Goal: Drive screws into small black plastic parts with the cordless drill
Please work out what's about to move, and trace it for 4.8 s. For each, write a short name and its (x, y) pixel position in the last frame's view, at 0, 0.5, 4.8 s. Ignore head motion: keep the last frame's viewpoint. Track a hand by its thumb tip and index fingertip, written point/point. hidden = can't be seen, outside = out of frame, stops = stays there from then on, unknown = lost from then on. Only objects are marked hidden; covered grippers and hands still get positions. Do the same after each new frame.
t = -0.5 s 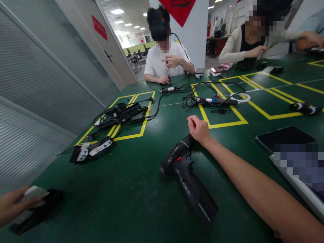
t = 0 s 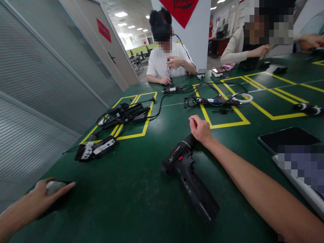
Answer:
black plastic bracket: (47, 206) (47, 207) (89, 176)
small white plate: hidden (38, 200) (98, 171)
right hand: (191, 120)/(189, 119) (170, 134)/(160, 130) (200, 118)/(195, 115)

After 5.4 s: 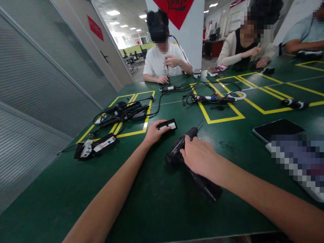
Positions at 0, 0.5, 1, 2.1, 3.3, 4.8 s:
black cordless drill: (181, 150) (185, 149) (213, 129) (154, 142) (156, 142) (161, 139)
black plastic bracket: (168, 126) (180, 115) (181, 115) stops
small white plate: (172, 126) (184, 117) stops
left hand: (169, 127)/(167, 121) (182, 118)/(181, 111) (182, 118)/(181, 113) (173, 149)/(175, 135) (166, 148)/(171, 139) (172, 144)/(174, 138)
right hand: (182, 148)/(186, 139) (190, 163)/(190, 133) (202, 133)/(200, 127) (191, 138)/(180, 121) (185, 115)/(185, 108) (184, 116)/(184, 108)

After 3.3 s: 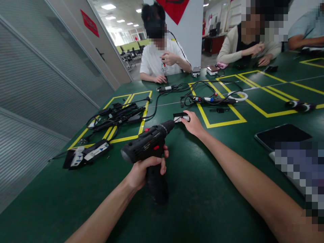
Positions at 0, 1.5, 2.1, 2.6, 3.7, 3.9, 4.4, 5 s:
left hand: (161, 159)/(167, 148) (168, 154)/(170, 147) (166, 153)/(168, 147) stops

